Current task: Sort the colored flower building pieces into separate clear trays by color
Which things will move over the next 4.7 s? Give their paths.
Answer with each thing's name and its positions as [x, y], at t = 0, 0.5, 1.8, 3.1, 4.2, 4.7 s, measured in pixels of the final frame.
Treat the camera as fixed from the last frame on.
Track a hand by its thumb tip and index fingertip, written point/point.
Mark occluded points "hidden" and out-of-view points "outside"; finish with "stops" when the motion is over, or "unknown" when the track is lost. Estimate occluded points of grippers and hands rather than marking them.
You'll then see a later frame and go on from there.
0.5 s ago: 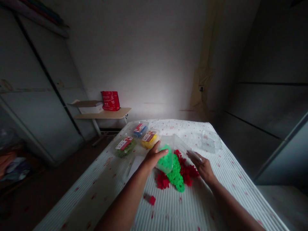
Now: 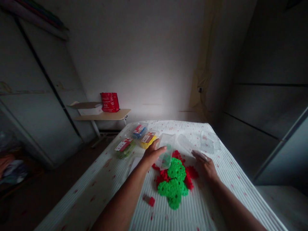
clear plastic tray: [165, 151] [159, 148] [99, 157] [106, 159] [114, 158] [142, 145]
clear plastic lid: [190, 146] [192, 146] [148, 156] [135, 168] [131, 173] [131, 173]
left hand: [166, 147]/[162, 140] [150, 147]/[152, 142] [96, 165]/[111, 153] [102, 164]/[117, 153] [109, 161]/[123, 151] [126, 159]/[140, 151]
right hand: [198, 157]/[193, 154] [196, 157]/[193, 154] [165, 157]/[171, 155] [139, 187]/[140, 181] [144, 174]/[141, 164] [160, 163]/[157, 162]

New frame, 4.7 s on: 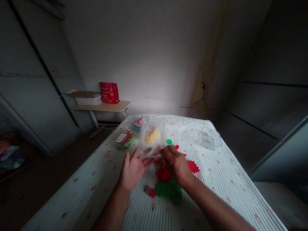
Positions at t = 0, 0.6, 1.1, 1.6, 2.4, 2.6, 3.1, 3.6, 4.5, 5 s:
clear plastic tray: [153, 136] [197, 131] [191, 133] stops
clear plastic tray: [152, 136] [152, 136] [152, 136] [149, 134] [155, 152] [156, 157] [155, 159] [164, 159] [169, 155] [168, 150]
clear lid with label: [151, 132] [151, 132] [151, 132] [149, 130] [157, 147] [159, 151] [165, 151] [185, 149] [188, 149] [188, 149]
bunch of yellow flower pieces: [152, 137] [152, 137] [152, 137] [148, 136] [153, 154] [154, 159] [155, 159] [165, 159] [176, 166] [182, 176]
left hand: [128, 151]/[142, 143] [134, 152]/[146, 147] [131, 152]/[141, 146] [129, 153]/[138, 147] [141, 148]/[156, 147] [147, 151]/[159, 148] [150, 153]/[158, 151] [162, 150]/[162, 145] [169, 147]/[161, 137] [172, 148]/[160, 135]
right hand: [163, 156]/[160, 155] [196, 137]/[196, 137] [185, 138]/[182, 133] [150, 138]/[149, 134] [171, 161]/[167, 158] [172, 172]/[169, 167] [178, 171]/[175, 167] [196, 161]/[195, 159] stops

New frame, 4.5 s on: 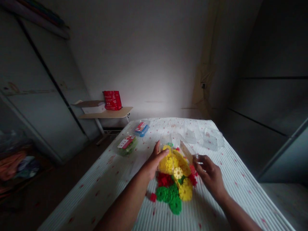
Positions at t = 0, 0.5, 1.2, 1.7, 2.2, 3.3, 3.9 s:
clear plastic tray: [167, 158] [167, 154] [163, 150] [119, 139] [110, 156] stops
clear lid with label: [186, 151] [186, 152] [185, 150] [186, 139] [143, 157] [130, 167] [130, 167]
bunch of yellow flower pieces: [176, 169] [183, 180] [176, 176] stops
left hand: [166, 150]/[160, 140] [169, 151]/[159, 139] [163, 150]/[155, 134] [109, 146]/[124, 135] [93, 163]/[114, 147] stops
right hand: [195, 163]/[195, 161] [194, 164]/[193, 160] [195, 164]/[194, 159] [200, 155]/[202, 154] [154, 156]/[157, 151] [135, 195]/[141, 177] [132, 197]/[135, 189]

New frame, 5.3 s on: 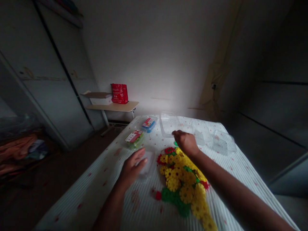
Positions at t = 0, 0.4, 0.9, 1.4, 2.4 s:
clear plastic tray: [169, 126] [182, 129] stops
left hand: [143, 159]/[144, 150] [146, 187]/[147, 169] [145, 181]/[148, 167] [145, 184]/[144, 163] [135, 196]/[136, 169]
right hand: [176, 137]/[174, 137] [185, 133]/[184, 134] [187, 136]/[186, 137] [154, 147]/[153, 143] [134, 145]/[133, 143]

